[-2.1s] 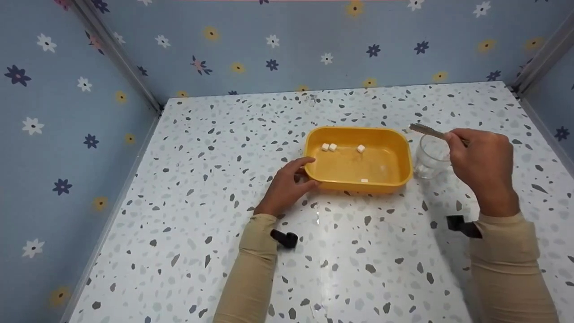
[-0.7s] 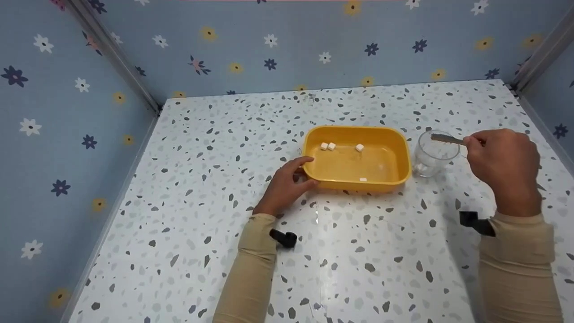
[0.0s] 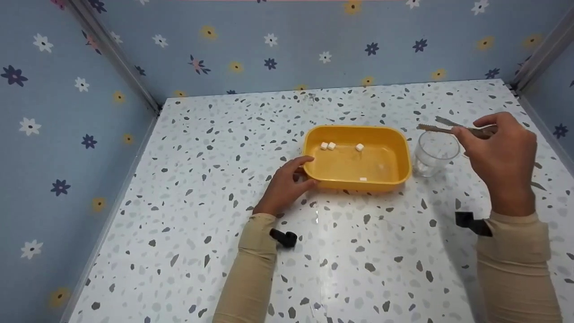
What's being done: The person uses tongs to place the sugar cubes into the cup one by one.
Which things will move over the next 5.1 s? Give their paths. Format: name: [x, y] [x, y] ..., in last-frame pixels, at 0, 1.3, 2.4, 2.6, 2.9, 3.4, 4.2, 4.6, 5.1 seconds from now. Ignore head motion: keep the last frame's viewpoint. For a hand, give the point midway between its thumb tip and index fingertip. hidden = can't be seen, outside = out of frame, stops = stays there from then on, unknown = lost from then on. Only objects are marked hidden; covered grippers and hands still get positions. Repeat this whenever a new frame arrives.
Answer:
metal tongs: [453, 129] [394, 149] [382, 152] [383, 153] [382, 155] [385, 154] [374, 144] stops
right hand: [460, 122] [393, 137] [373, 143] [375, 146] [377, 148] [382, 148] [369, 140] stops

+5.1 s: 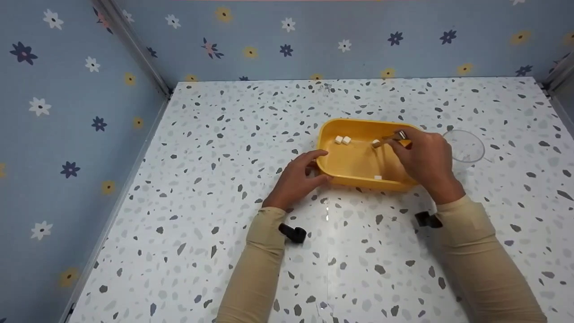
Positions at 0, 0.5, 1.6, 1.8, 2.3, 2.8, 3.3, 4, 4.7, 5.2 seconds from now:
metal tongs: [390, 140] [389, 141] [393, 142] [396, 141] [401, 140] [407, 139] [418, 135] [430, 131] [451, 126] [468, 122]
white sugar cube: [376, 142] [376, 142] [378, 148] [380, 149] [386, 150] [391, 152] [402, 151] [410, 148] [427, 141] [441, 139]
right hand: [385, 133] [383, 133] [393, 132] [394, 132] [399, 131] [405, 129] [417, 125] [429, 120] [451, 113] [470, 111]

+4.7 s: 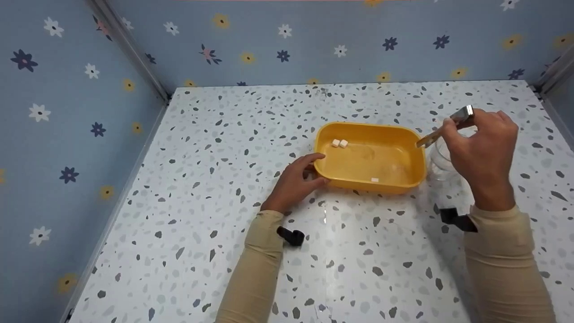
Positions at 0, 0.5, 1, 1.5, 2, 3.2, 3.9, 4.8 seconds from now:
metal tongs: [445, 128] [461, 124] [472, 123] [471, 128] [463, 136] [465, 131] [468, 125] [436, 131]
white sugar cube: [422, 144] [435, 141] [448, 141] [452, 149] [449, 158] hidden hidden hidden
right hand: [444, 116] [463, 113] [475, 111] [473, 116] [464, 122] [467, 120] [472, 112] [439, 119]

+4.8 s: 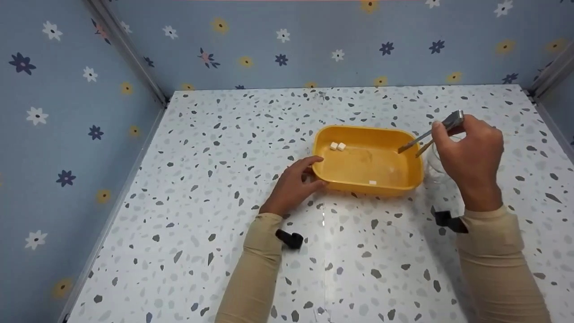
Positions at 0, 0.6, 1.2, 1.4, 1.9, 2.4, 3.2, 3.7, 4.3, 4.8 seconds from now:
metal tongs: [432, 134] [416, 139] [402, 142] [400, 142] [391, 143] [380, 145] [361, 145] [356, 147] stops
right hand: [435, 122] [418, 126] [404, 131] [400, 132] [390, 135] [379, 139] [356, 140] [348, 144] stops

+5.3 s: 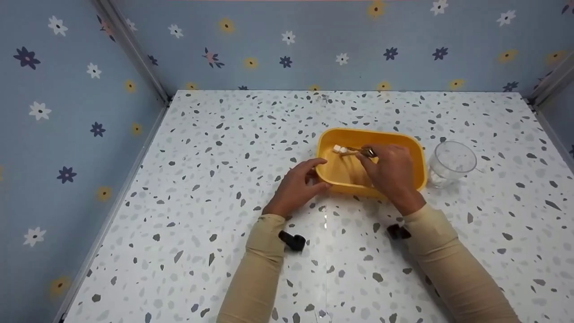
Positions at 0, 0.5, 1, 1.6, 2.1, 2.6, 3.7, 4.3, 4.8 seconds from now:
metal tongs: [358, 152] [357, 153] [359, 152] [361, 153] [366, 152] [371, 150] [388, 139] [392, 139] [400, 138]
white sugar cube: [343, 150] [342, 150] [343, 151] [344, 154] [349, 154] [354, 153] [369, 144] [371, 145] [377, 146]
right hand: [353, 149] [354, 149] [355, 147] [358, 147] [363, 147] [370, 144] [388, 131] [391, 131] [400, 129]

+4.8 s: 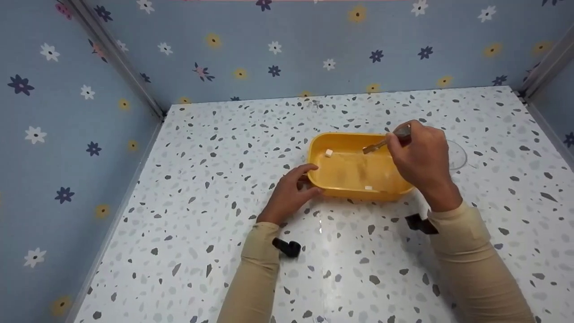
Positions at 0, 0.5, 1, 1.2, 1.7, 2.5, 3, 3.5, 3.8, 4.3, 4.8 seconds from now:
metal tongs: [387, 140] [399, 137] [413, 134] [419, 132] [434, 128] [449, 128] [454, 130] [451, 137] [448, 142] [450, 146] [452, 146]
white sugar cube: [365, 149] [377, 146] [388, 143] [393, 140] [407, 138] [424, 138] [433, 142] [435, 153] [436, 160] hidden hidden
right hand: [386, 131] [400, 127] [416, 121] [421, 119] [436, 117] [453, 116] [460, 118] [456, 127] [451, 132] [450, 137] [454, 138]

